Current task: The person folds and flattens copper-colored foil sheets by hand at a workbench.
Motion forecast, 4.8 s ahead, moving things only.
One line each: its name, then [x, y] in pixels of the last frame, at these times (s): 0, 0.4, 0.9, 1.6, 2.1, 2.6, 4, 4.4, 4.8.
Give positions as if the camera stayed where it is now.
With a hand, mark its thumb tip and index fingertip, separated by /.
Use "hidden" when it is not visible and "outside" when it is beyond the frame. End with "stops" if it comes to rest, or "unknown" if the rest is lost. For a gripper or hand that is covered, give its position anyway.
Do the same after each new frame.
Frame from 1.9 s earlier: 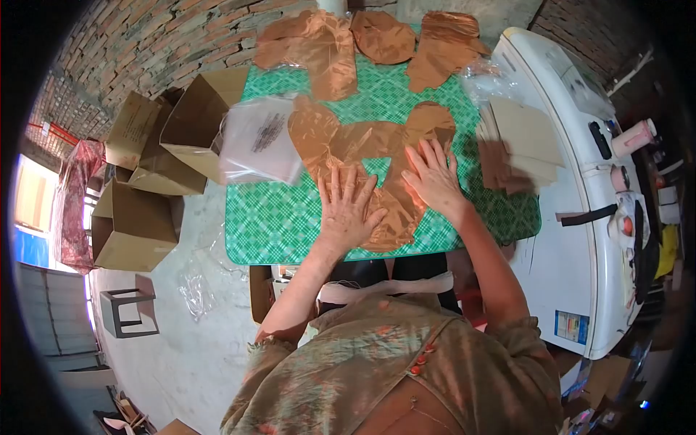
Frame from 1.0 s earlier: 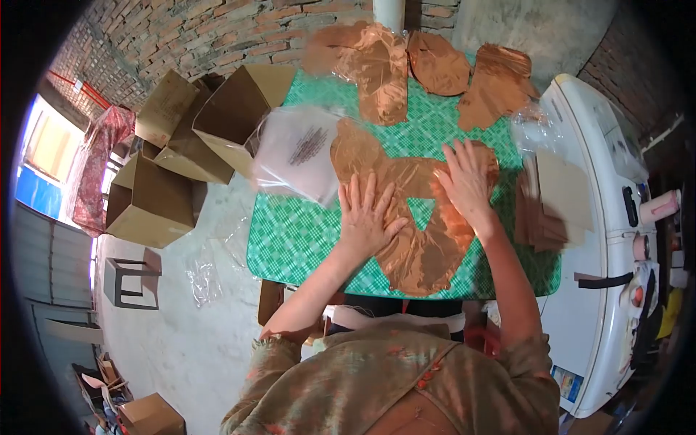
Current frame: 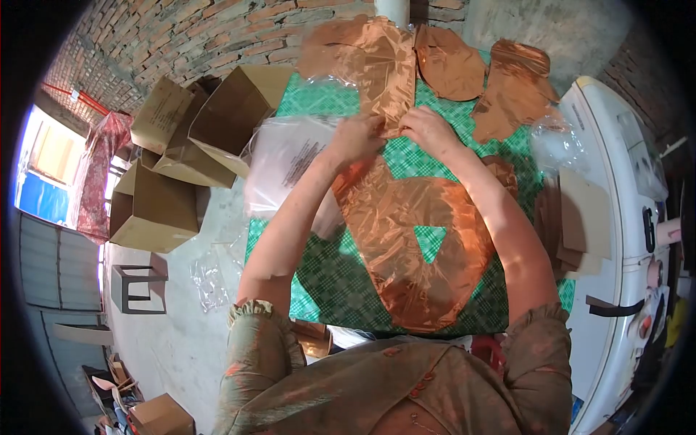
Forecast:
copper foil letter balloon: [386, 74] [386, 72] [387, 68] [386, 68] [386, 67] [385, 66] [385, 65] [385, 64] [383, 55]
left hand: [381, 145]/[380, 121] [380, 138]/[382, 123] [376, 124]/[373, 119] [379, 124]/[374, 119] [379, 125]/[372, 117] [381, 119]/[373, 117] [387, 117]/[373, 115] [379, 113]/[375, 110] [370, 84]/[363, 84]
right hand: [403, 133]/[406, 127] [410, 122]/[404, 121] [399, 121]/[406, 117] [398, 112]/[404, 105] [395, 126]/[399, 120] [395, 120]/[399, 118] [398, 116]/[392, 112] [400, 121]/[393, 121] [404, 123]/[399, 121]

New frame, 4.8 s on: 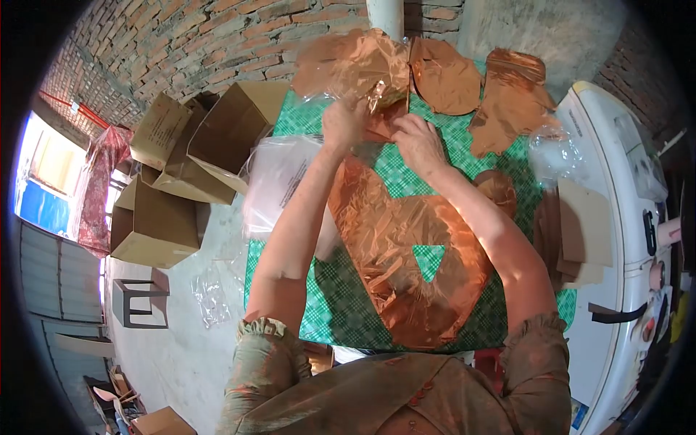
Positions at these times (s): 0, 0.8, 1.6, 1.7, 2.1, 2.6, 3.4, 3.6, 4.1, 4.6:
copper foil letter balloon: [377, 71] [379, 74] [377, 72] [378, 72] [369, 62] [287, 26] [145, 140] [145, 162] [162, 144] [180, 92]
copper foil letter balloon: hidden hidden hidden hidden hidden [355, 74] [356, 78] [358, 58] [362, 59] [363, 69]
left hand: [365, 102]/[359, 102] [367, 118]/[364, 123] [368, 125]/[362, 125] [368, 123]/[364, 123] [365, 87]/[362, 84] [196, 9]/[195, 4] [96, 135]/[100, 133] [99, 161]/[99, 158] [109, 138]/[113, 140] [111, 73]/[115, 59]
right hand: [401, 141]/[396, 138] [391, 118]/[397, 108] [393, 116]/[401, 109] [388, 124]/[394, 115] [370, 124]/[379, 101] [367, 122]/[375, 98] [353, 90]/[371, 85] [370, 32]/[369, 53] [371, 28]/[374, 31] [343, 111]/[343, 100]

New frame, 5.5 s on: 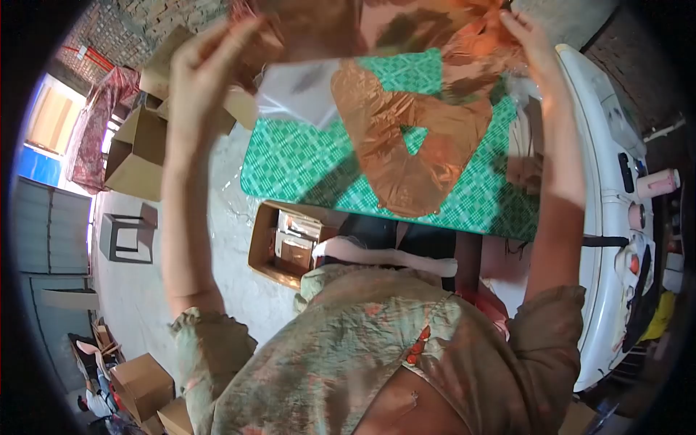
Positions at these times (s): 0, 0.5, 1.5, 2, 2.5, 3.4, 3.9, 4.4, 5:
copper foil letter balloon: [375, 27] [428, 149] [427, 160] [432, 153] [428, 152] [433, 133] [425, 135] [419, 142] [422, 143]
left hand: [253, 26]/[267, 20] [401, 219]/[404, 247] [377, 218]/[375, 202] [381, 215]/[381, 201] [380, 216]/[380, 202] [378, 192]/[369, 160] [378, 162]/[371, 130] [363, 159]/[358, 129] [382, 159]/[383, 132]
right hand: [505, 13]/[497, 11] [440, 64]/[444, 65] [422, 76]/[420, 76] [413, 73]/[409, 70] [410, 72]/[400, 68] [436, 182]/[448, 145] [426, 184]/[439, 151] [415, 187]/[430, 154] [418, 185]/[429, 153]

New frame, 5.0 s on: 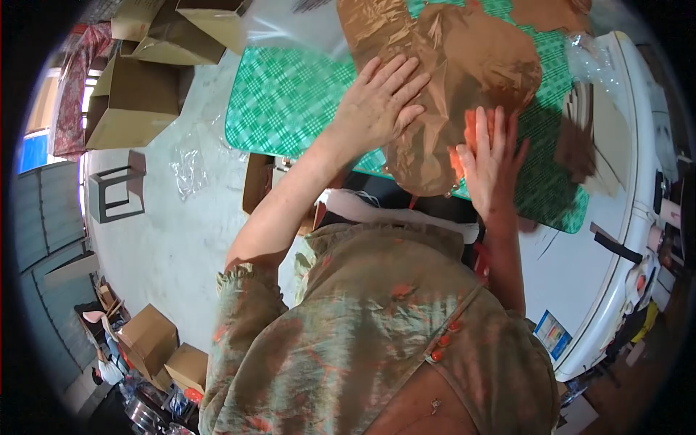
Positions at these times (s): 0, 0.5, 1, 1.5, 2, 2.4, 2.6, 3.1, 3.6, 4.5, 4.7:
copper foil letter balloon: [459, 87] [466, 78] [471, 79] [468, 64] [464, 82] stops
copper foil letter balloon: [552, 13] [552, 13] [552, 13] [552, 13] [552, 13] [556, 5] [556, 3] [565, 2] [559, 1] stops
left hand: [421, 109]/[426, 73] [419, 106]/[425, 74] [467, 89]/[472, 55] [466, 91]/[468, 55] [468, 91]/[471, 53] [474, 77]/[477, 35] [483, 54]/[483, 19] [554, 3]/outside outside outside outside
right hand: [458, 146]/[480, 110] [419, 173]/[431, 128] [420, 173]/[431, 127] [461, 96]/[477, 59] [523, 22]/[535, 24] [516, 15]/[519, 19] [528, 13]/[530, 15] [553, 6]/[558, 7] [559, 11]/[561, 8] [561, 2]/outside [562, 5]/outside

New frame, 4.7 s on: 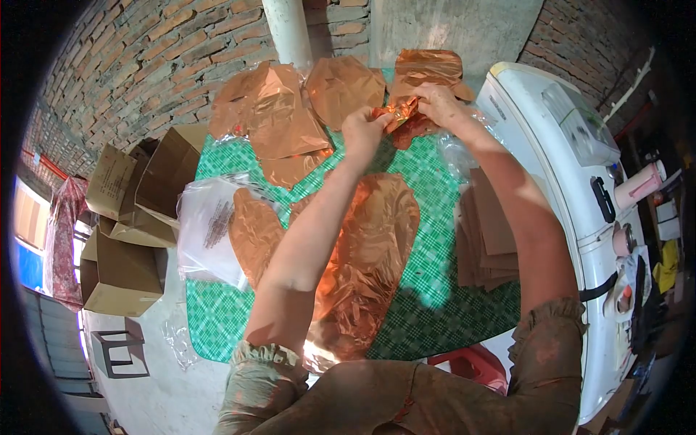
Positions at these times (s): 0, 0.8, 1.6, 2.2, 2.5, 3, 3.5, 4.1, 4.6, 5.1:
copper foil letter balloon: [422, 89] [423, 90] [416, 84] [369, 69] [310, 29] [237, 66] [209, 115] [187, 187] [210, 309] [161, 304]
left hand: [390, 118]/[379, 119] [391, 106]/[378, 120] [392, 116]/[384, 122] [306, 66]/[311, 75] [215, 28]/[222, 31] [169, 32]/[169, 34] [195, 40]/[179, 35] [39, 237]/[37, 218] unknown
right hand: [418, 106]/[410, 97] [407, 93]/[412, 94] [420, 80]/[414, 86] [426, 72]/[424, 81] [418, 81]/[417, 84] [428, 88]/[437, 83] [188, 88]/[198, 43] [292, 190]/[305, 187] [263, 326]/[233, 284] [261, 321]/[250, 280]

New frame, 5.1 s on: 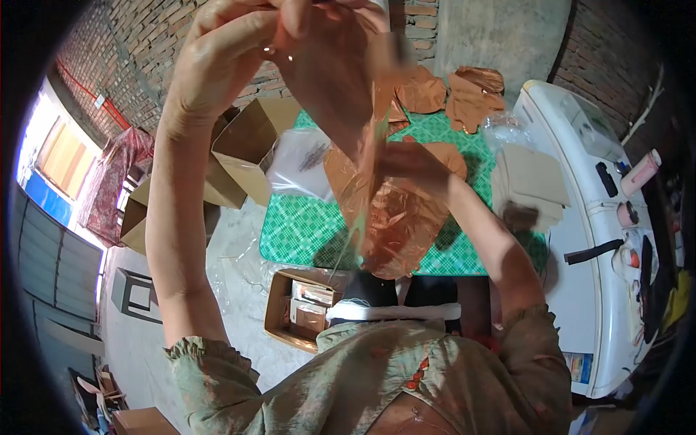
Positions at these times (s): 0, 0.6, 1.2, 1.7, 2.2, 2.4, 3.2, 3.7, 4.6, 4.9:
copper foil letter balloon: [350, 109] [364, 156] [390, 198] [405, 224] [409, 206] [419, 207] [400, 217] [397, 217] [414, 213] [397, 207]
left hand: [282, 13]/[296, 35] [255, 160]/[264, 163] [300, 232]/[301, 218] [336, 276]/[333, 285] [385, 275]/[388, 294] [399, 283]/[401, 286] [383, 276]/[388, 295] [378, 273]/[382, 295] [356, 279]/[352, 277] [363, 264]/[363, 249]
right hand: [376, 169]/[366, 155] [468, 135]/[465, 131] [442, 130]/[440, 131] [446, 155]/[451, 156] [402, 126]/[401, 125] [419, 122]/[421, 122] [396, 143]/[397, 142] [393, 143]/[392, 141] stops

